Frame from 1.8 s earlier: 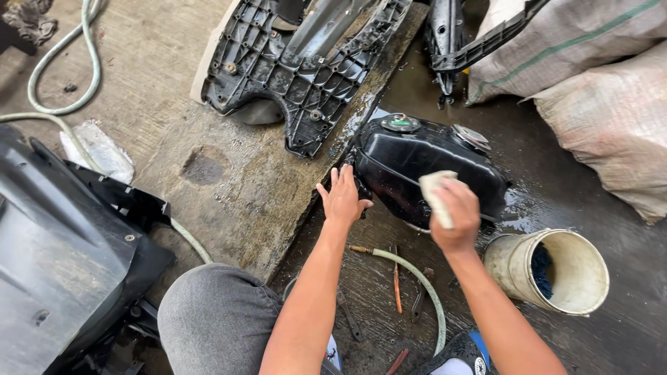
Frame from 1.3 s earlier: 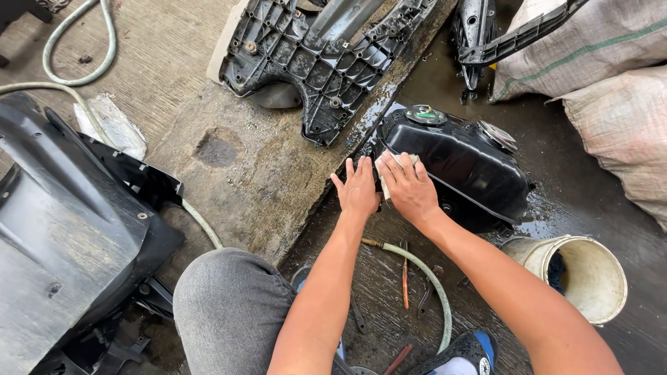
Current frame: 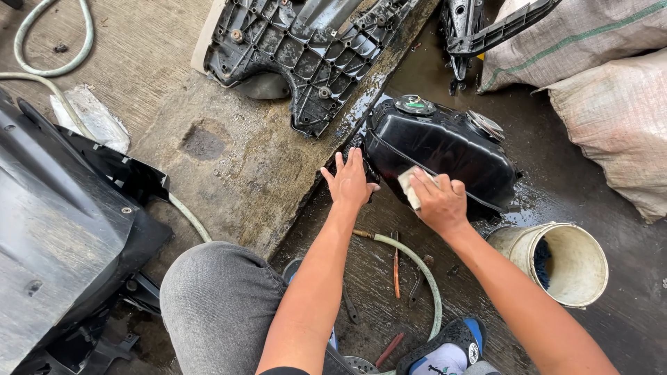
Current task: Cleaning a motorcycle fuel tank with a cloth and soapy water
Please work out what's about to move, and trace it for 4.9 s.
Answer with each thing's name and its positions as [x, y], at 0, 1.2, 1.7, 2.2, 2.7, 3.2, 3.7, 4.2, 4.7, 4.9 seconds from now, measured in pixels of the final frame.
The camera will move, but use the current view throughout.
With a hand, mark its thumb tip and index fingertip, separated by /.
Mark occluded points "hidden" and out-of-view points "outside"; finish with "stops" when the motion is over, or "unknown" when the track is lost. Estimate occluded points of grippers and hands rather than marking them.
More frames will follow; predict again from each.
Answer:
beige cleaning cloth: [415, 185] [402, 205] [417, 191] [434, 196] [457, 210] [487, 225] [449, 234] [446, 225] [406, 243] [466, 227]
left hand: [376, 189]/[356, 150] [377, 189]/[357, 151] [378, 189]/[359, 150] [379, 190]/[360, 152] [379, 190]/[360, 153] [378, 191]/[360, 153] [378, 189]/[357, 153] [378, 190]/[359, 157] [402, 223]/[383, 161] [398, 224]/[384, 163]
right hand: [421, 186]/[412, 174] [400, 208]/[395, 200] [420, 194]/[415, 184] [440, 202]/[435, 189] [460, 219]/[459, 204] [485, 235]/[500, 216] [446, 248]/[456, 230] [443, 237]/[446, 220] [405, 251]/[404, 239] [452, 237]/[477, 221]

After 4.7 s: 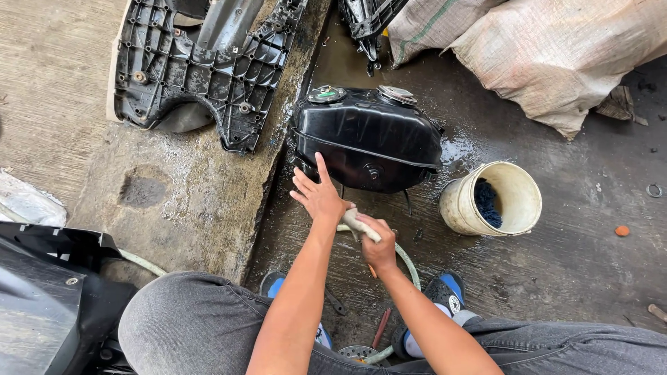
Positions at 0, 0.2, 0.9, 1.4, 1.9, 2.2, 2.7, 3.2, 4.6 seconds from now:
beige cleaning cloth: [360, 224] [406, 192] [346, 192] [352, 187] [354, 191] [371, 205] [355, 186] [279, 162] [291, 162]
left hand: [351, 207]/[314, 155] [349, 210]/[316, 157] [331, 186]/[316, 156] [325, 182]/[319, 154] [324, 181]/[310, 169] [319, 172]/[307, 166] [346, 182]/[342, 184] [279, 159]/[275, 161] [296, 173]/[296, 157]
right hand: [362, 232]/[356, 221] [398, 205]/[413, 183] [330, 204]/[346, 184] [341, 200]/[358, 180] [358, 209]/[352, 187] [383, 206]/[382, 196] [361, 180]/[361, 171] [370, 178]/[370, 143] [367, 178]/[370, 142]

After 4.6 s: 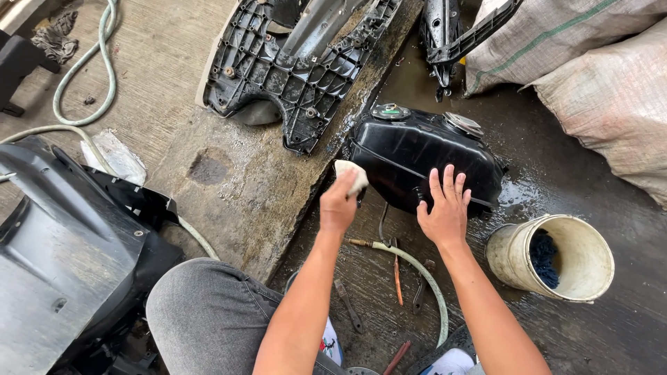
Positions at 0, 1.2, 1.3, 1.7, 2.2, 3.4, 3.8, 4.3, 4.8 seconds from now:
black motorcycle fuel tank: [425, 161] [425, 161] [425, 161] [425, 161] [425, 161] [441, 162] stops
beige cleaning cloth: [351, 175] [337, 163] [349, 166] [366, 172] [432, 199] [490, 219] [476, 239] [465, 231] [456, 223]
left hand: [354, 186]/[357, 171] [344, 169]/[339, 153] [355, 172]/[353, 157] [380, 187]/[387, 170] [440, 202]/[442, 184] [426, 176]/[424, 179] stops
right hand: [424, 205]/[434, 170] [424, 207]/[433, 173] [424, 208]/[433, 173] [422, 210]/[430, 172] [420, 217]/[439, 193] [479, 215]/[498, 221] [469, 233]/[491, 241] [461, 244]/[473, 226] [440, 232]/[462, 218]

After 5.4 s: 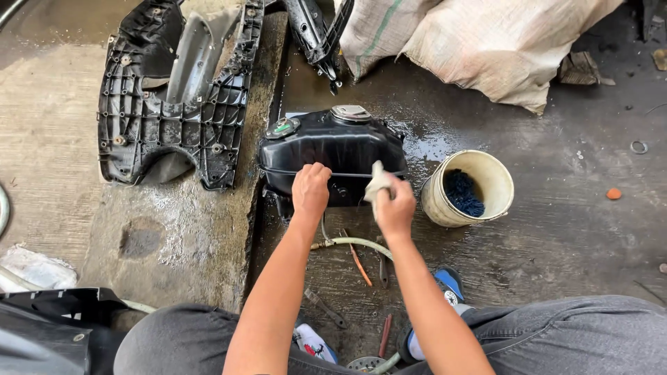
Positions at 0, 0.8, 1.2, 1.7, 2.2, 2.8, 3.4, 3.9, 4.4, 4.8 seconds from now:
black motorcycle fuel tank: [332, 156] [328, 180] [330, 192] [330, 201] [330, 210] [330, 208] [314, 162] [318, 185] [320, 191] [306, 184]
beige cleaning cloth: [378, 183] [369, 198] [370, 219] [371, 160] [338, 146] [345, 145] [366, 195] [347, 223] [334, 234] [315, 227]
left hand: [326, 174]/[329, 177] [325, 223]/[326, 224] [327, 239]/[328, 240] [332, 250]/[331, 247] [287, 249]/[311, 242] [316, 222]/[290, 236] [301, 123]/[295, 123] [308, 141]/[312, 139] [307, 150]/[312, 136] [294, 149]/[289, 142]
right hand: [382, 189]/[379, 179] [368, 208]/[369, 191] [372, 218]/[371, 220] [370, 156]/[363, 146] [331, 134]/[334, 146] [348, 136]/[344, 146] [375, 181]/[375, 184] [361, 221]/[348, 221] [346, 231]/[335, 228] [327, 225]/[315, 223]

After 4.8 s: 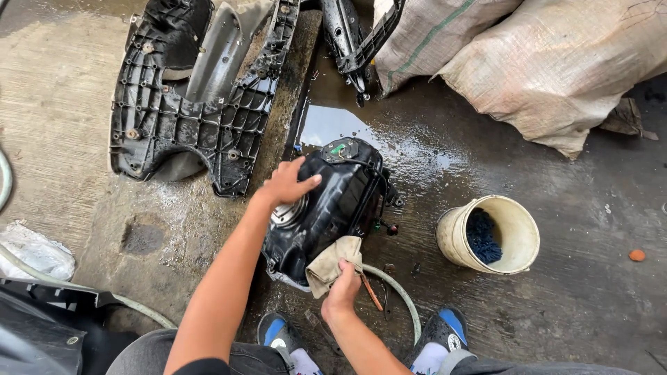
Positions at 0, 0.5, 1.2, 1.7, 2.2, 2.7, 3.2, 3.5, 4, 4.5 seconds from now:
beige cleaning cloth: [332, 264] [362, 248] [344, 197] [369, 174] [354, 223] [338, 234] [355, 223] [356, 248] [375, 190] [353, 230]
left hand: [320, 177]/[313, 167] [305, 190]/[292, 182] stops
right hand: [345, 264]/[333, 259] [361, 242]/[370, 235] [344, 215]/[341, 187] [366, 182]/[364, 161] [357, 235]/[344, 218] [336, 250]/[336, 222] [363, 231]/[353, 223] [341, 254]/[337, 255] [382, 193]/[374, 190] [360, 239]/[349, 236]

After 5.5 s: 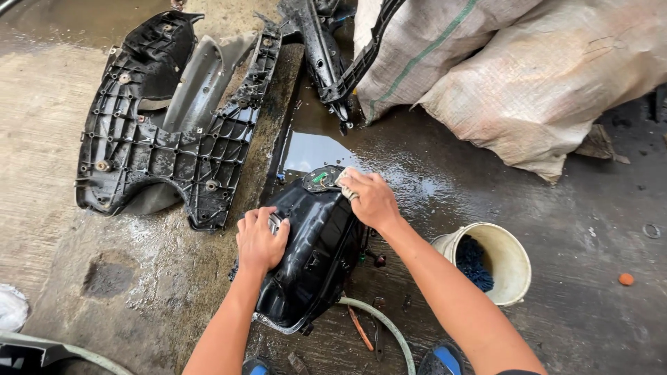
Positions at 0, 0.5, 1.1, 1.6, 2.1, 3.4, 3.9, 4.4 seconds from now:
beige cleaning cloth: [347, 181] [350, 179] [370, 192] [370, 202] [373, 200] [365, 211] [372, 215] [345, 239]
right hand: [356, 192]/[341, 183] [358, 182]/[339, 174] [374, 196]/[364, 198] [376, 202]/[363, 206] [381, 206]/[364, 203] [364, 202]/[368, 199] [373, 205]/[373, 191] [343, 250]/[342, 242]

